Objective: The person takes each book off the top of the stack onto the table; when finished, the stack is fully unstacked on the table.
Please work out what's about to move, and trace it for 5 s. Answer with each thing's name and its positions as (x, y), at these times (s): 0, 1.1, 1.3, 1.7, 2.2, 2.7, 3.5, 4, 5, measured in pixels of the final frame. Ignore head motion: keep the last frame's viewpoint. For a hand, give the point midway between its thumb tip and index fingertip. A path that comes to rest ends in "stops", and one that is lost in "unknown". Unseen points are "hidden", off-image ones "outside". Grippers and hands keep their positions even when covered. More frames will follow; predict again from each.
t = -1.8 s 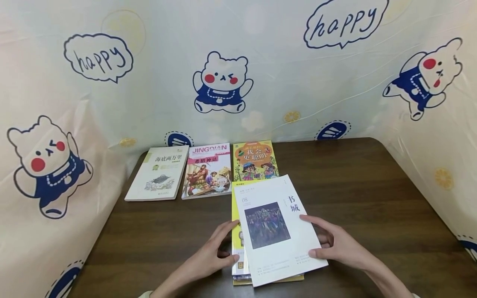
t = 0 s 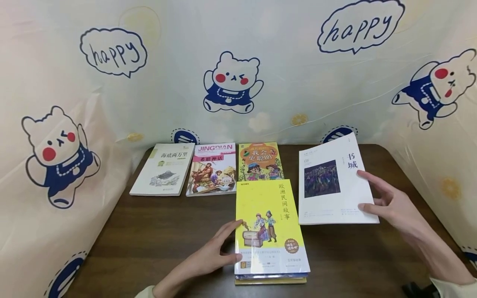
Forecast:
white book with dark square picture: (335, 180) (326, 164) (321, 164) (315, 163) (311, 166) stops
right hand: (352, 187) (337, 164) (331, 163) (324, 164) (323, 168) (322, 175) (322, 175) (322, 177) (332, 178)

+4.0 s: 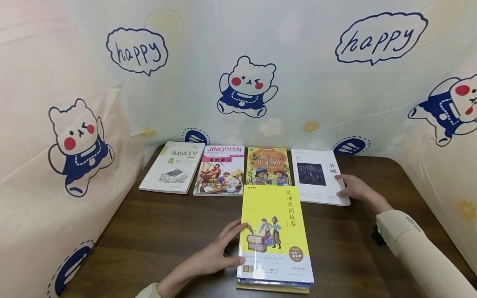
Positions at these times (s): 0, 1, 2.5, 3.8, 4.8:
yellow folk tales book: (274, 232) (274, 232) (274, 232) (283, 235) (295, 241)
right hand: (331, 186) (341, 188) (285, 236) (295, 241) (312, 245)

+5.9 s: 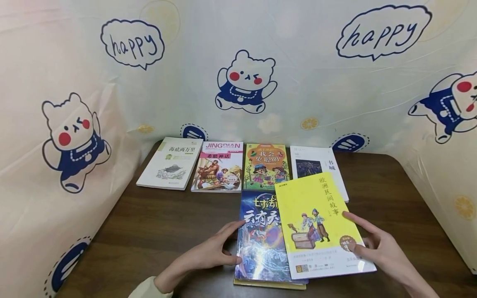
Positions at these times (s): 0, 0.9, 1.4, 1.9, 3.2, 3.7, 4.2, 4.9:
yellow folk tales book: (323, 224) (357, 204) (374, 192) (376, 186) (371, 174) (369, 176) stops
right hand: (339, 228) (375, 206) (391, 194) (392, 184) (388, 175) (386, 181) unknown

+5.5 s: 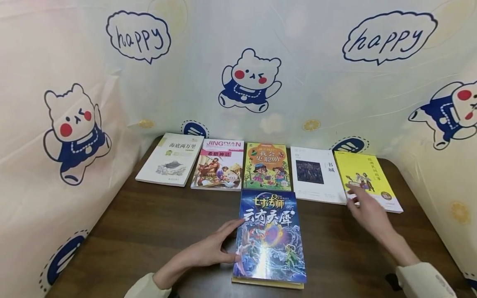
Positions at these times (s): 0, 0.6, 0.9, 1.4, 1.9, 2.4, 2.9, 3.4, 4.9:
dark blue fantasy book: (269, 234) (269, 234) (269, 234) (270, 233) (274, 234) (282, 239) (287, 243) (302, 242) (359, 233)
right hand: (342, 193) (291, 215) (284, 225) (280, 231) (284, 231) (291, 236) (304, 238) (322, 239) (381, 231)

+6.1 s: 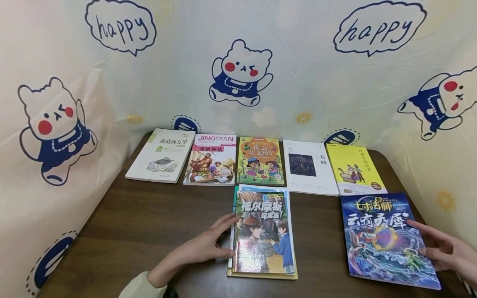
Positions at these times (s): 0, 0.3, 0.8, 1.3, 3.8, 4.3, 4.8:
right hand: (407, 231) (408, 233) (402, 238) (397, 239) (389, 237) (344, 223) (301, 224)

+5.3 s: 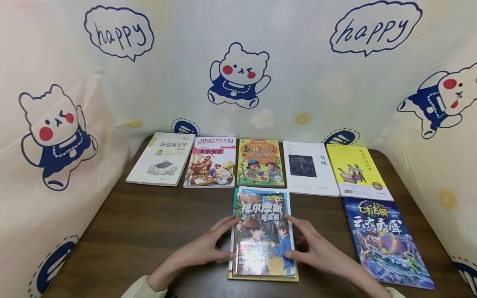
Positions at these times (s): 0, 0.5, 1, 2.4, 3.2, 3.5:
Sherlock Holmes cartoon book: (264, 233) (264, 233) (265, 234) (275, 244) (285, 249) (292, 249)
right hand: (278, 233) (273, 237) (274, 238) (286, 246) (302, 249) (310, 247)

